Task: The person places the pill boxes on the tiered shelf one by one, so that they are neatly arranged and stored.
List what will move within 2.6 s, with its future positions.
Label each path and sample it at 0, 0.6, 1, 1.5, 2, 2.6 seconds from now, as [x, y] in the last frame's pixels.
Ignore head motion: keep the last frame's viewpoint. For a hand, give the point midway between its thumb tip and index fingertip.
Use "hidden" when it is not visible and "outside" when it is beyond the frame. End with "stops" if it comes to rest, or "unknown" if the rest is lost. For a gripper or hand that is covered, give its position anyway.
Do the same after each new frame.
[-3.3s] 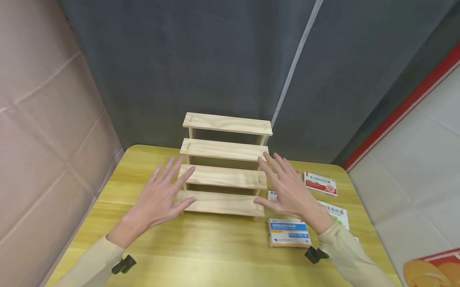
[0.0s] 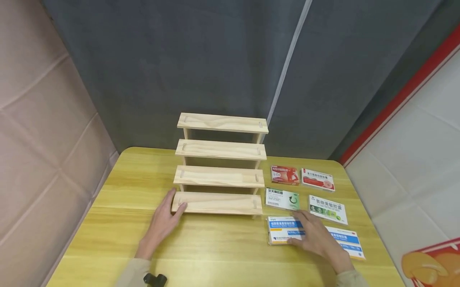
blue and white pill box: [287, 230] [288, 230] [290, 229] [292, 220] [296, 207] [296, 190]
right hand: [290, 228] [298, 232] [301, 232] [304, 225] [310, 215] [309, 199]

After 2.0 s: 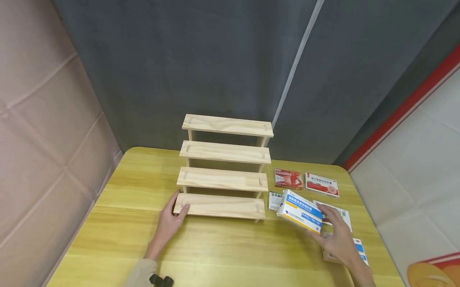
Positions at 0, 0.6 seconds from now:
blue and white pill box: [300, 212] [300, 195]
right hand: [314, 220] [313, 205]

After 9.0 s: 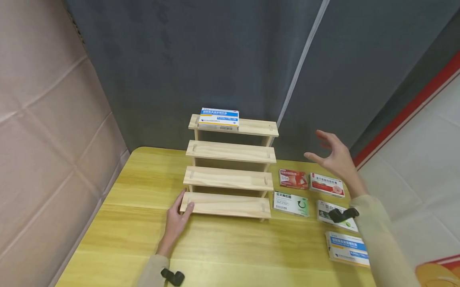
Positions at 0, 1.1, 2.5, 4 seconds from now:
right hand: [313, 144] [333, 165] [350, 203] [351, 234]

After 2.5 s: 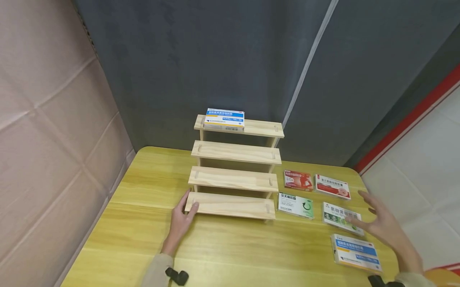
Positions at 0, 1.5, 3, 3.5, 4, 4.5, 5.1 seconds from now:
blue and white pill box: [356, 254] [356, 254] [354, 251] [353, 249] [353, 250] [352, 243] [351, 236]
right hand: [356, 205] [357, 237] [361, 254] [365, 258] [367, 260] [365, 251] [365, 242]

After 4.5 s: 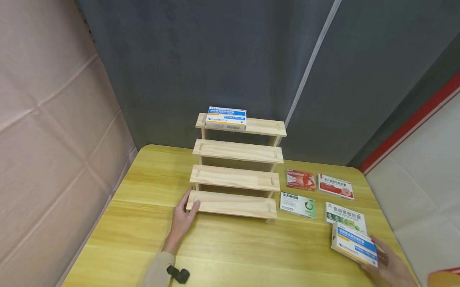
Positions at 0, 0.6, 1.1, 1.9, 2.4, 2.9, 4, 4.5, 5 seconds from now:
blue and white pill box: [354, 245] [353, 238] [351, 233] [348, 217] [345, 207] [344, 195] [340, 171] [334, 164] [331, 154]
right hand: [368, 252] [368, 244] [364, 237] [363, 224] [359, 216] [355, 206] [352, 181] [346, 173] [344, 164]

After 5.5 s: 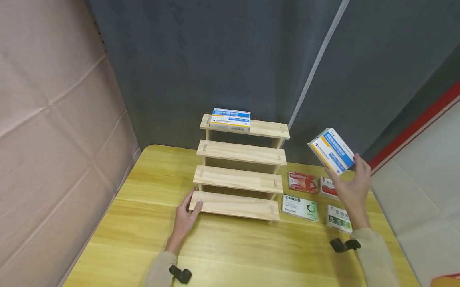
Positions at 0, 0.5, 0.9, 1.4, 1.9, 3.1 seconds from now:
blue and white pill box: [331, 151] [326, 146] [321, 143] [315, 140] [309, 133] [288, 123]
right hand: [344, 162] [338, 156] [333, 152] [328, 148] [320, 142] [301, 128]

